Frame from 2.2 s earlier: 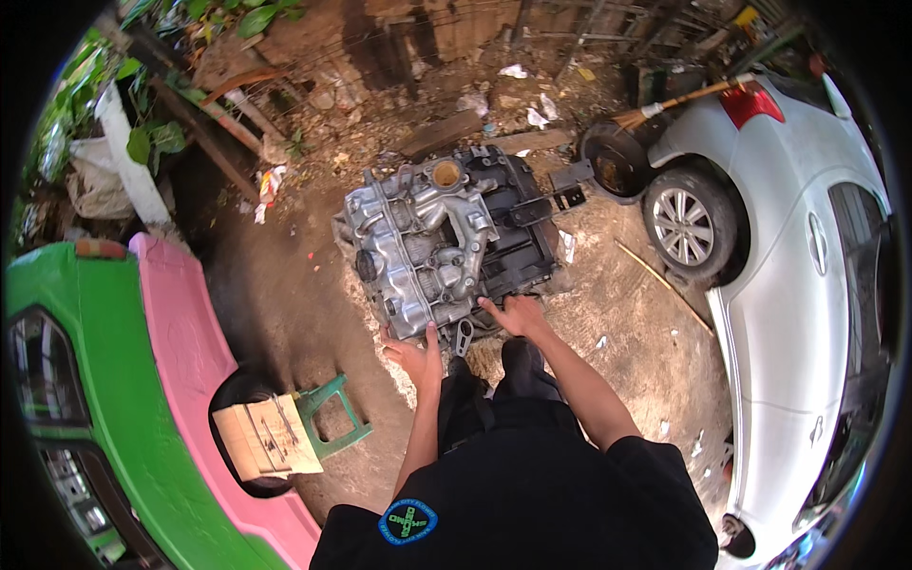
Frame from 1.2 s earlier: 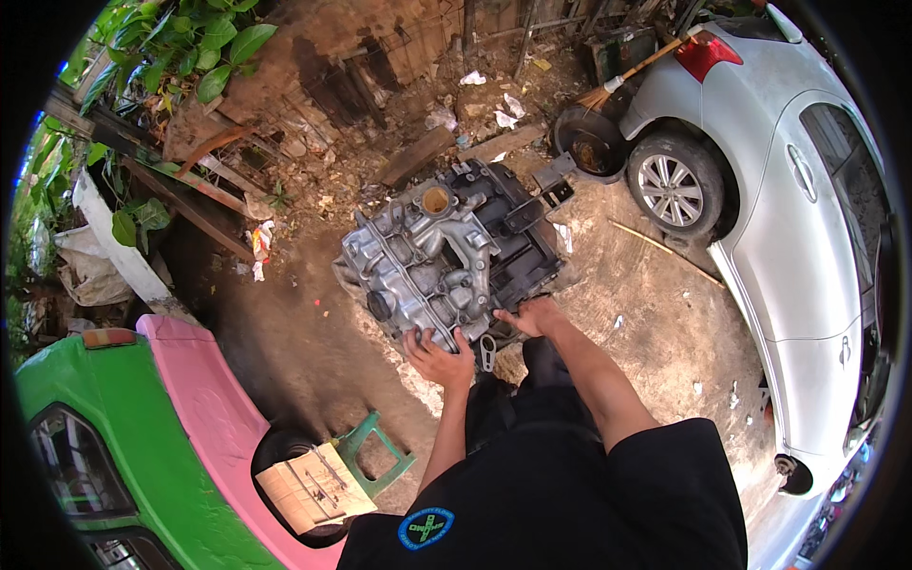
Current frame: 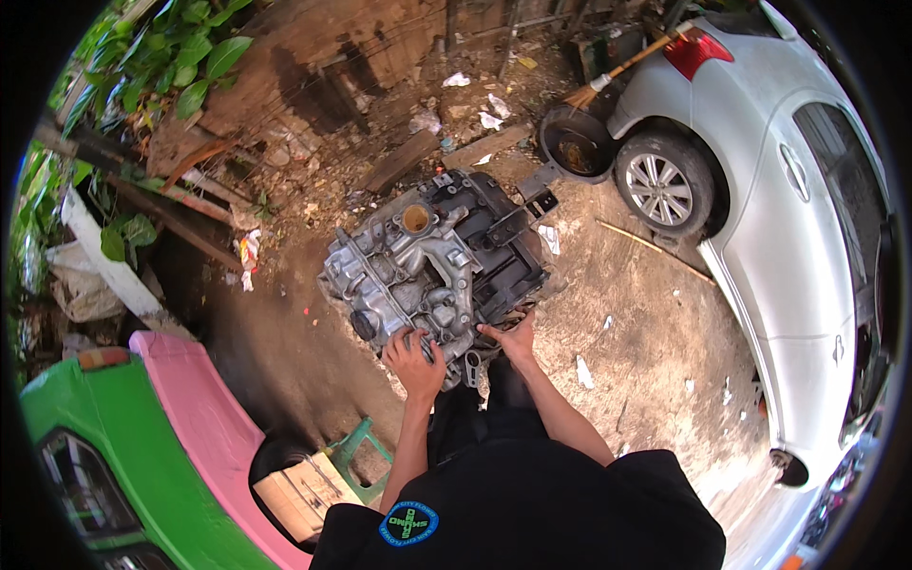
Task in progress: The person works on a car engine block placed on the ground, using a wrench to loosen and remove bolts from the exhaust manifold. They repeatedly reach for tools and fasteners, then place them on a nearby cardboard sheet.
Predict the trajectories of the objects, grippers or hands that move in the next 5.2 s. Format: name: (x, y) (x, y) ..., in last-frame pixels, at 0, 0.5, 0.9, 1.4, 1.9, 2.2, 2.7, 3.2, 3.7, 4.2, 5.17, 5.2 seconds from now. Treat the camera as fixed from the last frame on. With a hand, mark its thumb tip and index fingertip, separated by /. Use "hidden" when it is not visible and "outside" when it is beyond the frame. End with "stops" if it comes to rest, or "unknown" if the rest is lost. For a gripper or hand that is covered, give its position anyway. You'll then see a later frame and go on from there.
silver combination wrench: hidden (498, 328) (501, 327) (500, 328) (500, 330) (497, 339) (498, 339) (492, 340) (476, 351) (470, 346) (493, 326) (492, 326)
left hand: (432, 345)/(423, 333) (435, 344)/(431, 336) (437, 340)/(434, 334) (437, 340)/(432, 335) (437, 340)/(432, 333) (436, 340)/(433, 332) (440, 338)/(435, 331) (430, 344)/(426, 334) (472, 367)/(444, 351) stops
right hand: (480, 326)/(516, 310) (475, 316)/(503, 313) (477, 314)/(507, 312) (476, 314)/(505, 313) (482, 319)/(507, 318) (487, 325)/(490, 333) (506, 326)/(488, 329) (491, 327)/(483, 334) (470, 343)/(467, 345) (460, 344)/(461, 345) (499, 323)/(510, 325) (499, 322)/(512, 325)

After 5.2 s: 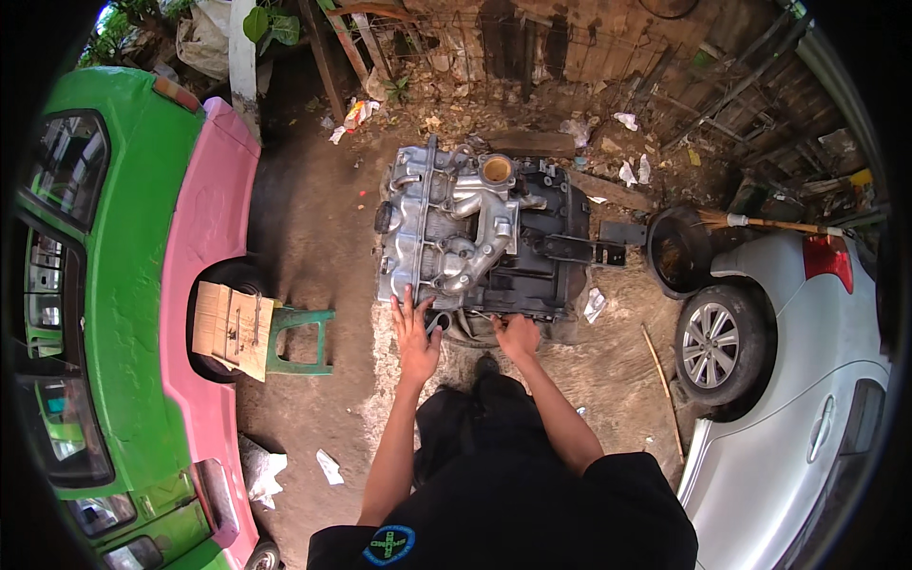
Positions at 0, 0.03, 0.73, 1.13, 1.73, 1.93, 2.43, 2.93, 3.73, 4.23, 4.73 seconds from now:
silver combination wrench: (487, 316) (487, 316) (465, 319) (459, 312) (489, 316) (487, 313) (490, 319) (461, 322) (483, 318) (487, 314) (485, 309)
right hand: (494, 318)/(502, 329) (495, 317)/(503, 330) (470, 317)/(465, 315) (457, 305)/(456, 305) (492, 321)/(496, 322) (493, 317)/(495, 318) (495, 316)/(487, 313) (463, 314)/(457, 318) (482, 316)/(490, 315) (492, 322)/(496, 321) (491, 317)/(497, 316)

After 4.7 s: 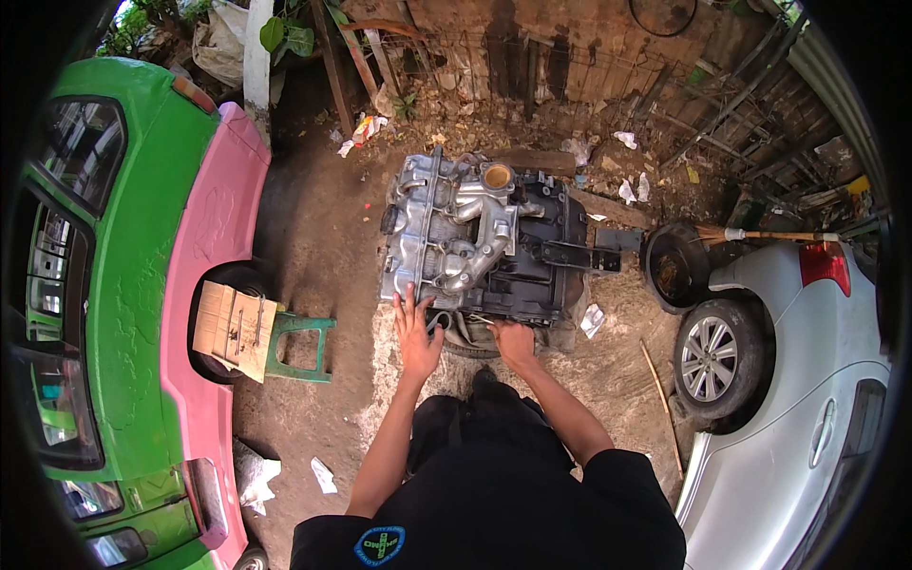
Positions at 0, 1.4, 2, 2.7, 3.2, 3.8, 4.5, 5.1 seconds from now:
silver combination wrench: (484, 321) (493, 328) (484, 325) (487, 322) (484, 318) (474, 336) (461, 342) (493, 325)
right hand: (490, 328)/(496, 328) (493, 327)/(490, 327) (488, 333)/(488, 327) (498, 335)/(496, 323) (488, 326)/(489, 319) (484, 351)/(475, 341) (473, 365)/(461, 361) (519, 328)/(513, 327)

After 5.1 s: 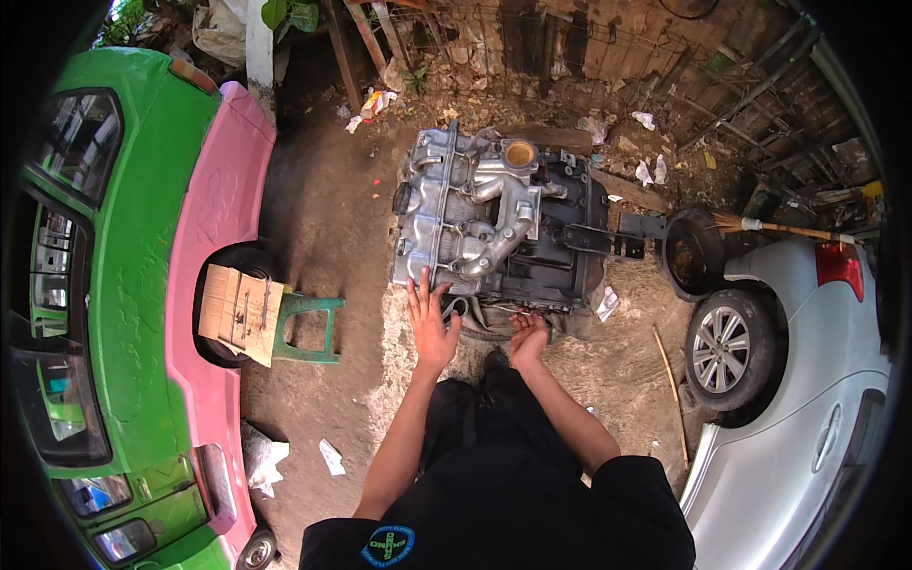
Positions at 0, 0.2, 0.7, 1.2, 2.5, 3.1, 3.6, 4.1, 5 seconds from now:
silver combination wrench: (509, 309) (511, 309) (507, 308) (505, 307) (492, 308) (474, 315) (509, 311) stops
right hand: (535, 312)/(529, 311) (534, 314)/(530, 313) (535, 314)/(527, 312) (529, 315)/(524, 309) (487, 313)/(490, 306) (473, 337)/(470, 331) (528, 316)/(522, 311) stops

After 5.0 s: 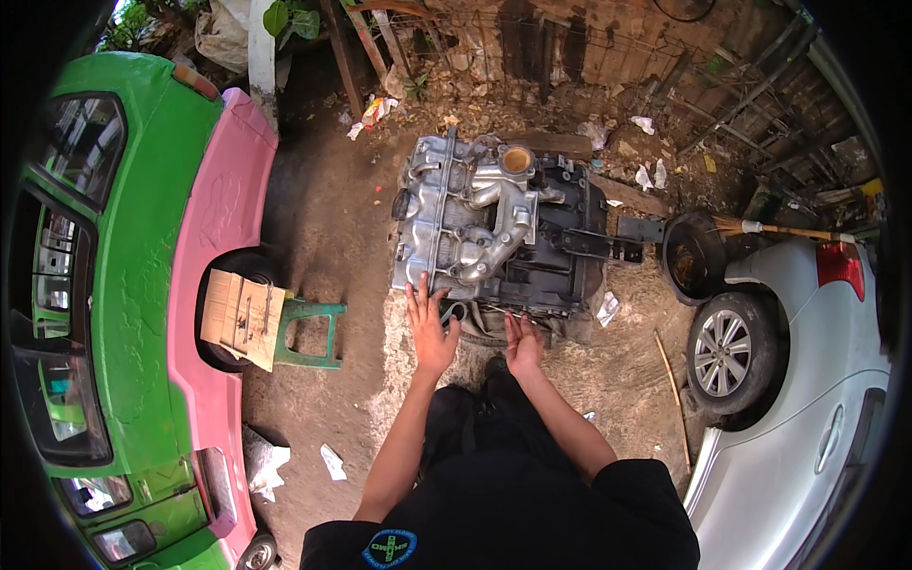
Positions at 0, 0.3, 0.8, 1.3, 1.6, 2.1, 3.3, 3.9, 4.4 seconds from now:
silver combination wrench: (504, 312) (494, 316) (471, 327) (511, 317) (506, 318) (505, 317) (494, 315) (493, 327) (483, 332)
right hand: (526, 317)/(524, 316) (488, 318)/(490, 314) (476, 351)/(465, 342) (530, 319)/(523, 317) (523, 325)/(521, 316) (521, 322)/(518, 319) (489, 315)/(491, 311) (489, 326)/(488, 326) (490, 303)/(479, 302)

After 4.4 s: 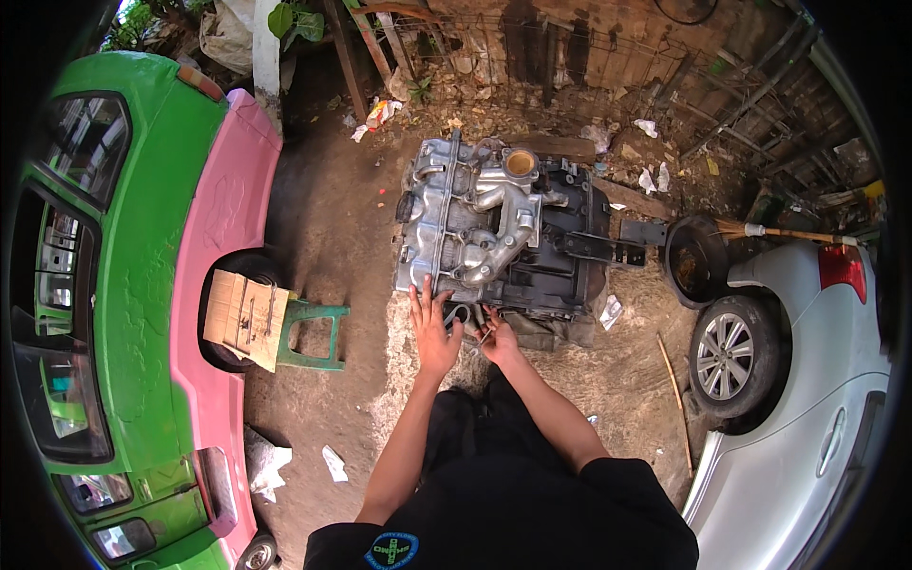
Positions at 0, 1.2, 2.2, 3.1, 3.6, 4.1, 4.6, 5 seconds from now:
silver combination wrench: (486, 335) (485, 333) (487, 338) (489, 337) (499, 352) (426, 352) (344, 411) (291, 363)
left hand: (455, 323)/(449, 293) (454, 322)/(449, 293) (457, 326)/(450, 297) (455, 323)/(450, 293) (452, 327)/(449, 298) (379, 399)/(361, 376) (328, 455)/(313, 440) (288, 428)/(275, 415)
right hand: (493, 306)/(483, 305) (495, 304)/(482, 306) (493, 309)/(488, 311) (495, 309)/(487, 312) (495, 317)/(485, 323) (401, 352)/(399, 354) (321, 406)/(323, 401) (281, 371)/(282, 363)

